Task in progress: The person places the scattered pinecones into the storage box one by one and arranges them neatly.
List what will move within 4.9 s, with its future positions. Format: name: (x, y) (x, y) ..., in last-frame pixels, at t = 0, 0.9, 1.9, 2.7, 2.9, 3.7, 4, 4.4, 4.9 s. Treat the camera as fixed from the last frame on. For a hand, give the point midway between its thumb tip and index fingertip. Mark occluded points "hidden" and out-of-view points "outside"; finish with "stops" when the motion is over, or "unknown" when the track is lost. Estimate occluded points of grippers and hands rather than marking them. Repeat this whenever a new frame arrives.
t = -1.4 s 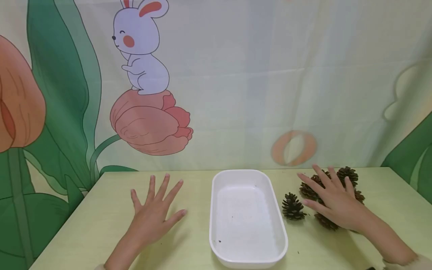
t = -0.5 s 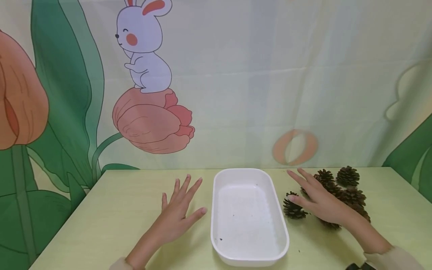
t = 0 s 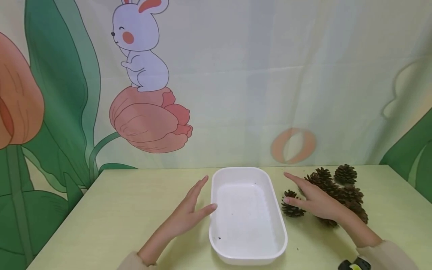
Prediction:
small brown pinecone: (292, 205) (292, 204) (292, 192) (264, 203) (257, 208) (236, 229) (233, 235) (230, 239) (229, 240)
left hand: (212, 185) (218, 196) stops
right hand: (278, 181) (278, 189) (280, 180) (255, 193) (248, 198) (229, 218) (227, 224) (224, 231) (224, 231)

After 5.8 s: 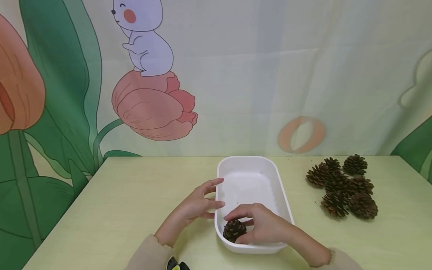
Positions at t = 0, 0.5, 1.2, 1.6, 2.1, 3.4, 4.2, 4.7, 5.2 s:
right hand: (228, 223) (229, 222) (245, 207) (266, 196) (295, 192) (328, 190) (321, 194) (320, 191) (314, 195)

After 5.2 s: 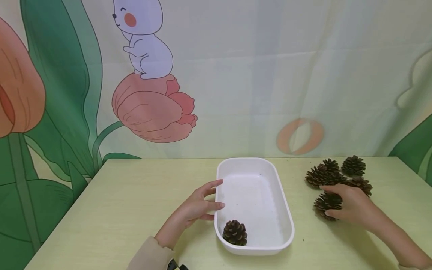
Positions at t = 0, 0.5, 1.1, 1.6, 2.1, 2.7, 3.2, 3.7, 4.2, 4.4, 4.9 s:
large brown pinecone: (328, 205) (325, 207) (322, 204) (310, 195) (293, 191) (266, 194) (252, 196) (244, 203) (239, 208) (238, 209) (235, 208)
right hand: (314, 196) (311, 199) (309, 194) (298, 186) (283, 185) (259, 188) (247, 189) (240, 195) (235, 201) stops

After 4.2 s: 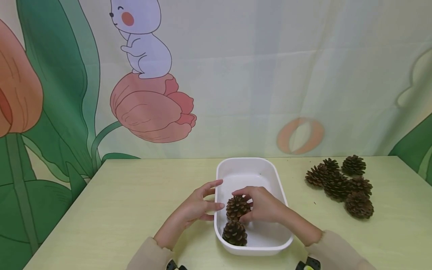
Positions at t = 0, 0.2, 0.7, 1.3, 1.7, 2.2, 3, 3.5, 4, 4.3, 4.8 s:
right hand: (235, 201) (234, 202) (233, 200) (231, 202) (234, 196) (255, 186) (296, 183) (326, 183) (346, 185) (347, 190) (345, 193)

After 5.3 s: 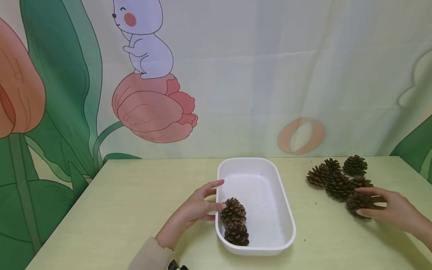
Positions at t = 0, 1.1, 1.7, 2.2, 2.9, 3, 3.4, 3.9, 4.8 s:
round brown pinecone: (360, 205) (353, 205) (331, 200) (314, 197) (294, 188) (291, 186) (275, 183) (258, 183) (242, 189)
right hand: (344, 193) (336, 197) (318, 193) (303, 189) (284, 183) (281, 181) (268, 177) (254, 177) (240, 182)

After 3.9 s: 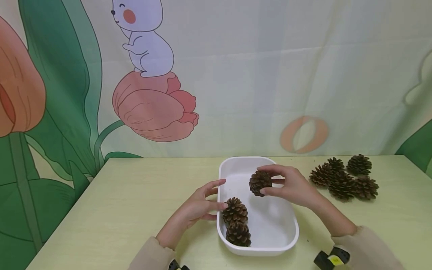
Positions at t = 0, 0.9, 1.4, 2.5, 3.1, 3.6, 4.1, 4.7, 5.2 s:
round brown pinecone: (261, 183) (244, 189) (239, 190) (232, 193) stops
right hand: (255, 177) (242, 182) (237, 183) (237, 183) (255, 174) (272, 172) (296, 170) (328, 172) (349, 171)

